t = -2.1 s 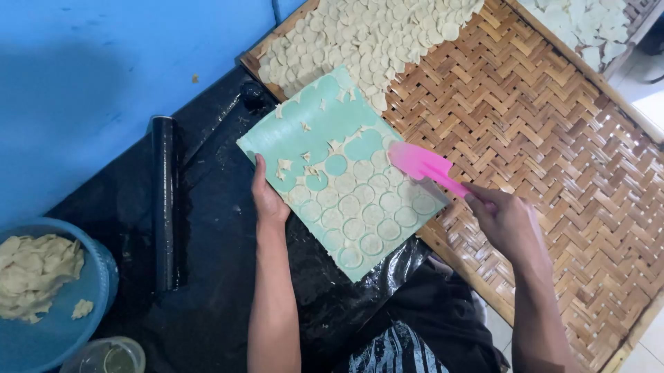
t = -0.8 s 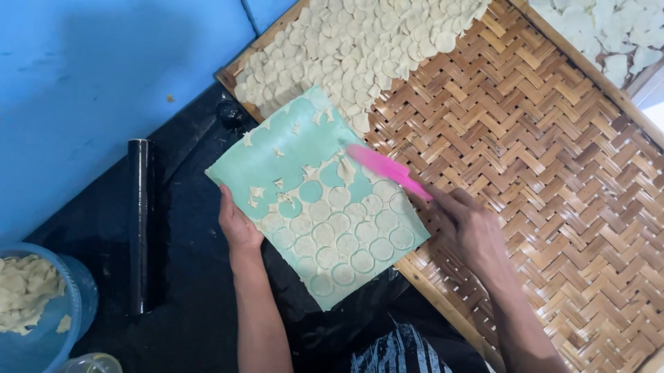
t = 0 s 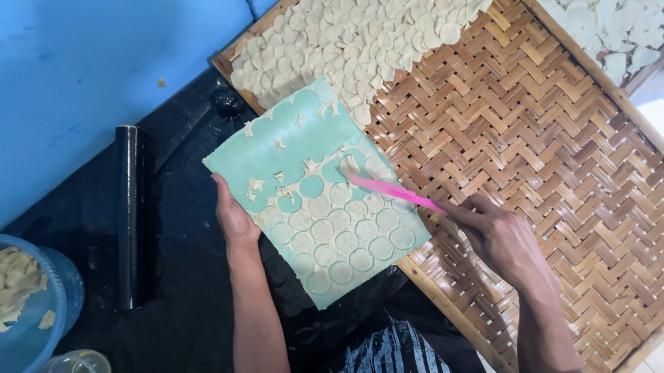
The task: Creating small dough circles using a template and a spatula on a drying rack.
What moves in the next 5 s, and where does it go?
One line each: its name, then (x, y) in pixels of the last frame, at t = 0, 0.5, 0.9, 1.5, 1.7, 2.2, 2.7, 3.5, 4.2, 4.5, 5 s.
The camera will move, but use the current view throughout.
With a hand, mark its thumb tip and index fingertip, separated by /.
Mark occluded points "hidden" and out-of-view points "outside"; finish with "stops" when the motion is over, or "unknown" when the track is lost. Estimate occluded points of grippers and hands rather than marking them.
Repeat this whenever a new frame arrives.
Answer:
pink plastic spatula: (394, 192) (411, 171) (393, 175) (485, 88) (496, 64) (503, 40) (421, 166) (430, 176) (426, 176) (421, 174) (420, 161)
small dough circle: (350, 167) (350, 166) (349, 165) (459, 58) (474, 29) outside hidden hidden hidden hidden hidden
left hand: (212, 177)/(236, 158) (223, 178)/(241, 160) (226, 179)/(243, 162) (230, 177)/(244, 161) stops
right hand: (467, 228)/(441, 204) (459, 208)/(450, 187) (436, 203)/(431, 188) (496, 144)/(496, 132) (504, 106)/(509, 95) (507, 97)/(516, 74) (469, 201)/(463, 184) (472, 210)/(468, 195) (467, 209)/(464, 194) (467, 203)/(463, 193) (468, 196)/(461, 178)

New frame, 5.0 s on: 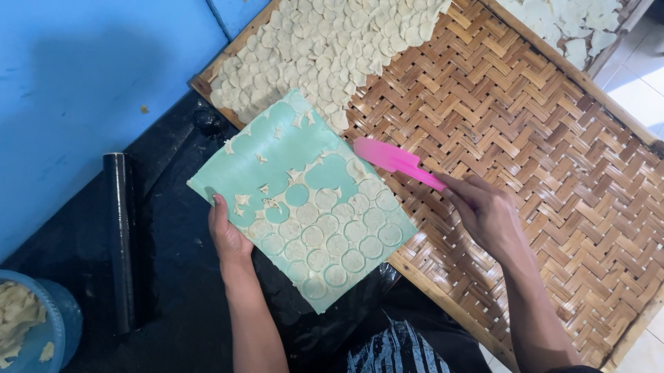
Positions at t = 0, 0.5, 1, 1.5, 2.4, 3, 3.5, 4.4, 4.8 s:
pink plastic spatula: (398, 163) (388, 146) (411, 181) (407, 184) (382, 208) (414, 182) (406, 182) (409, 180) (389, 182)
right hand: (447, 193)/(439, 176) (431, 182)/(423, 163) (463, 208)/(459, 196) (470, 212)/(458, 193) (453, 216)/(428, 200) (479, 200)/(462, 182) (470, 196)/(454, 179) (473, 195)/(455, 175) (448, 197)/(432, 180)

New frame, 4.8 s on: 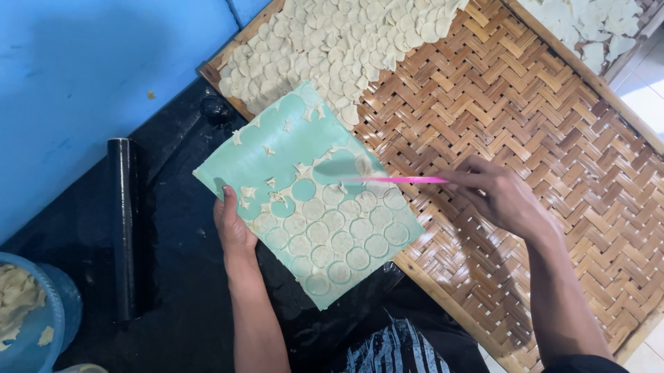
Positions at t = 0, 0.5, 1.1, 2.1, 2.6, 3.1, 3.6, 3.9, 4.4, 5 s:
pink plastic spatula: (394, 180) (425, 175) (392, 182) (378, 159) (376, 184) (389, 184) (373, 150) (377, 187) (380, 174) (391, 175)
crumpled dough circle: (363, 165) (363, 167) (348, 169) (340, 172) (339, 170) (345, 178) (326, 162) stops
right hand: (454, 197)/(439, 180) (485, 192)/(468, 171) (455, 196)/(435, 177) (441, 188)/(430, 165) (440, 208)/(426, 188) (456, 206)/(437, 187) (427, 186)/(419, 167) (442, 211)/(430, 192) (443, 199)/(426, 178) (445, 198)/(438, 182)

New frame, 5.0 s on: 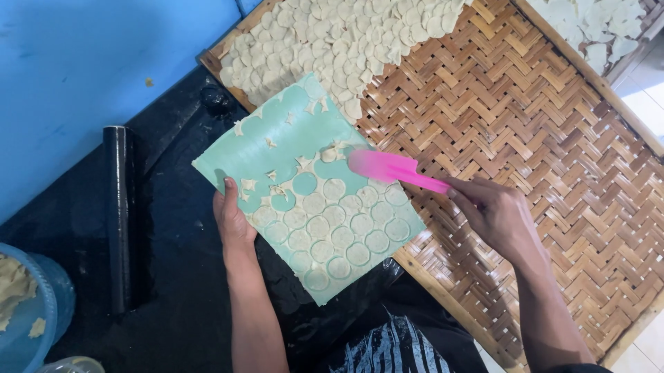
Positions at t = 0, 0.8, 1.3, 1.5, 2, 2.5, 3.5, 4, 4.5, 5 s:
pink plastic spatula: (396, 171) (380, 188) (396, 174) (431, 128) (498, 51) (497, 38) (366, 191) (367, 172) (361, 193) (359, 197)
small dough circle: (334, 190) (334, 186) (352, 165) (390, 106) (476, 17) (462, 10) hidden hidden hidden hidden
right hand: (450, 195)/(444, 179) (433, 203)/(424, 200) (447, 199)/(435, 198) (468, 173)/(456, 171) (511, 101)/(502, 101) (507, 89)/(512, 70) (421, 215)/(417, 201) (415, 207)/(415, 193) (412, 214)/(407, 201) (413, 214)/(405, 218)

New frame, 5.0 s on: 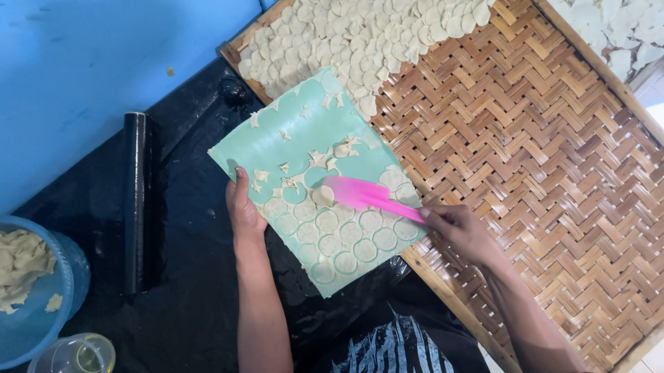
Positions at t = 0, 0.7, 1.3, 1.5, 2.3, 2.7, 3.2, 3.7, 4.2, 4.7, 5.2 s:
green plastic sheet with dough cutouts: (322, 181) (321, 183) (321, 186) (320, 186) (320, 188) (321, 188) (321, 188) (324, 188) (321, 188) (326, 188) (310, 163)
pink plastic spatula: (369, 197) (369, 192) (305, 156) (305, 155) (452, 89) (517, 42) (519, 34) (532, 35) (419, 162) (414, 161) (421, 157)
small dough circle: (323, 195) (321, 189) (257, 154) (257, 153) (416, 56) (493, 8) (492, 7) (497, 11) hidden hidden hidden
left hand: (238, 170)/(254, 151) (238, 169)/(252, 151) (246, 173)/(255, 155) (252, 172)/(258, 157) (252, 174)/(256, 158) (251, 171)/(257, 156) (252, 170)/(257, 156) (254, 169)/(257, 154) (236, 170)/(251, 156) (254, 176)/(250, 158) (210, 165)/(232, 143)
right hand: (424, 217)/(415, 220) (421, 217)/(413, 225) (352, 185)/(348, 177) (353, 183)/(349, 176) (468, 144)/(462, 139) (524, 95)/(516, 99) (521, 83)/(521, 81) (529, 99)/(531, 90) (469, 197)/(470, 190) (463, 199)/(465, 192) (471, 200)/(472, 190)

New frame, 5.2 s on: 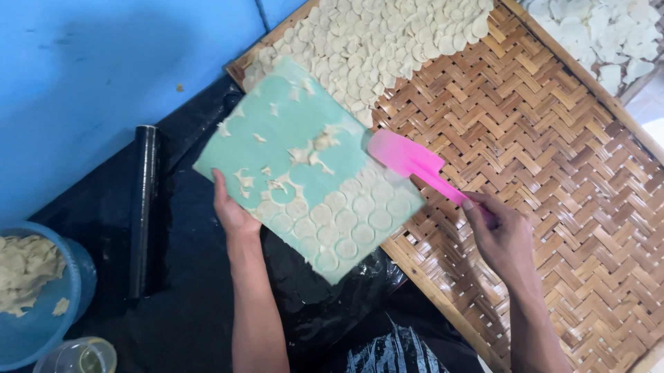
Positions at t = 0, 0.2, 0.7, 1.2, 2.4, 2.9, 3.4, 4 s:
pink plastic spatula: (417, 164) (373, 190) (345, 195) (367, 152) (355, 174) (421, 123) (520, 40) (545, 34)
small dough circle: (297, 208) (297, 208) (297, 208) (297, 208) (310, 167) (382, 98) (504, 3) (495, 7)
left hand: (213, 171)/(235, 150) (213, 168)/(235, 148) (219, 170)/(239, 150) (224, 170)/(238, 152) (226, 171)/(245, 152) (228, 166)/(244, 149) stops
right hand: (466, 205)/(467, 196) (427, 224)/(425, 211) (396, 219)/(391, 204) (409, 189)/(409, 182) (411, 199)/(401, 199) (453, 168)/(446, 168) (527, 88)/(517, 90) (531, 88)/(538, 77)

